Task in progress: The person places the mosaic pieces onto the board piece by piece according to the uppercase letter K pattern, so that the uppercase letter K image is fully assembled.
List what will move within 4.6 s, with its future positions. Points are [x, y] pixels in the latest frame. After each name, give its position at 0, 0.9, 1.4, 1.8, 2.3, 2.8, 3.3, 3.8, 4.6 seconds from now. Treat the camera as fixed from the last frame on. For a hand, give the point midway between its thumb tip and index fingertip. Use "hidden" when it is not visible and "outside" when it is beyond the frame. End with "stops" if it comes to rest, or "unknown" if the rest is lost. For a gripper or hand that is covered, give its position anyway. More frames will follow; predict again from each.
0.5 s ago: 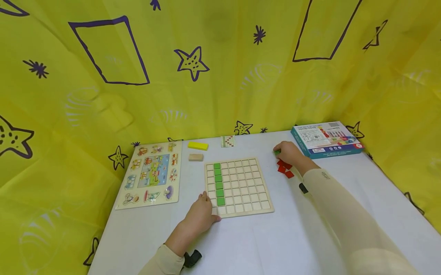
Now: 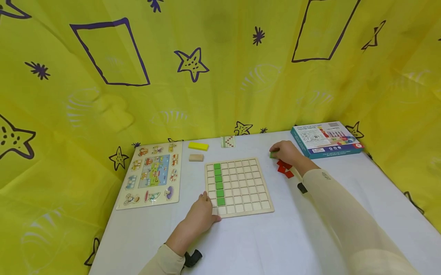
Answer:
green square tile: [273, 155] [241, 166] [228, 185] [224, 197] [222, 207] stops
right hand: [274, 154] [244, 165] [231, 184] [226, 196] [224, 207] [223, 210] [225, 200] [257, 173] [290, 174]

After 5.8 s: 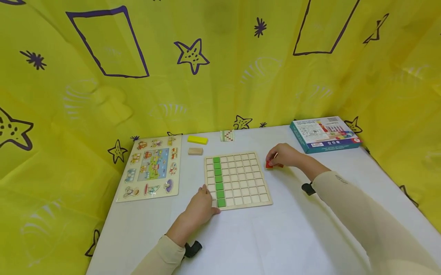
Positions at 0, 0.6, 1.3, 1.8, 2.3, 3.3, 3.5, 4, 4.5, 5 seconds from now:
red square tile: [269, 164] [238, 169] [226, 178] stops
red square tile: [290, 155] [290, 155] [290, 155] [290, 155] [290, 155] [290, 154] [290, 154] [284, 147] [260, 152] [245, 158]
right hand: [272, 164] [240, 169] [228, 177] [228, 176] [257, 156] [293, 154] [294, 155] [287, 148] [263, 152] [247, 158]

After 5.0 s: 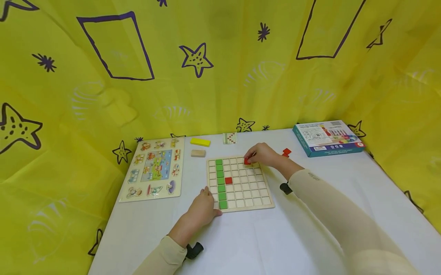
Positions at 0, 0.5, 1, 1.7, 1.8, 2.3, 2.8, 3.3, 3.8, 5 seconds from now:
red square tile: [247, 160] [236, 168] [235, 173] stops
red square tile: [288, 162] [288, 162] [288, 162] [288, 162] [288, 162] [288, 162] [288, 162] [289, 155] [257, 157] [241, 166]
right hand: [249, 160] [239, 168] [237, 172] [245, 163] [251, 159] [281, 156] [294, 165] [293, 157] [261, 156] [245, 166]

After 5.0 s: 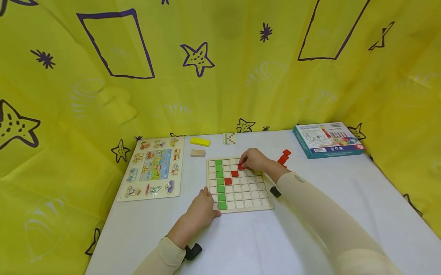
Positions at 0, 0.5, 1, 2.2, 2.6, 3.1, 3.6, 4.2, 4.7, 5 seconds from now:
red square tile: [282, 168] [282, 168] [282, 168] [268, 163] [255, 159] [247, 159] stops
right hand: [244, 166] [258, 157] [283, 163] [273, 163] [258, 158] [250, 158] [249, 160] [269, 155] [281, 162] [283, 162]

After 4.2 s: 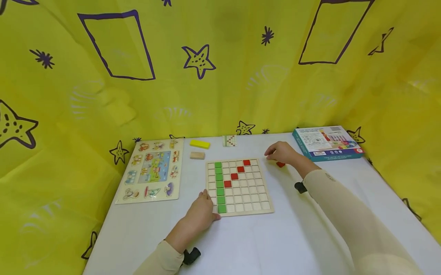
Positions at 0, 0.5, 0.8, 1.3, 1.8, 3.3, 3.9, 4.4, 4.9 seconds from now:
red square tile: [280, 164] [280, 162] [283, 159] [270, 165] [252, 176] [236, 190] stops
right hand: [269, 157] [281, 165] [282, 165] [273, 165] [254, 175] [239, 191] [266, 166] [285, 158] [288, 162]

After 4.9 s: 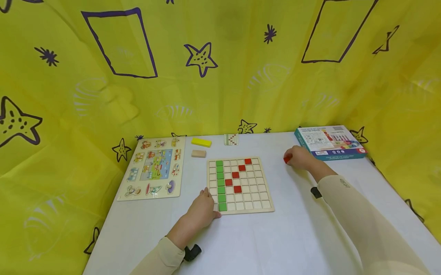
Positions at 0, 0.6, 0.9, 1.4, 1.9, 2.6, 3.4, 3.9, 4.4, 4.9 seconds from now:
red square tile: [287, 158] [277, 164] [264, 171] [250, 189] [247, 196] stops
red square tile: [288, 155] [288, 155] [288, 155] [288, 155] [288, 155] [288, 155] [289, 155] [288, 155] [285, 159] [275, 166]
right hand: [290, 161] [281, 164] [267, 171] [253, 188] [250, 196] [260, 177] [292, 153] [291, 156] [290, 158] [279, 166]

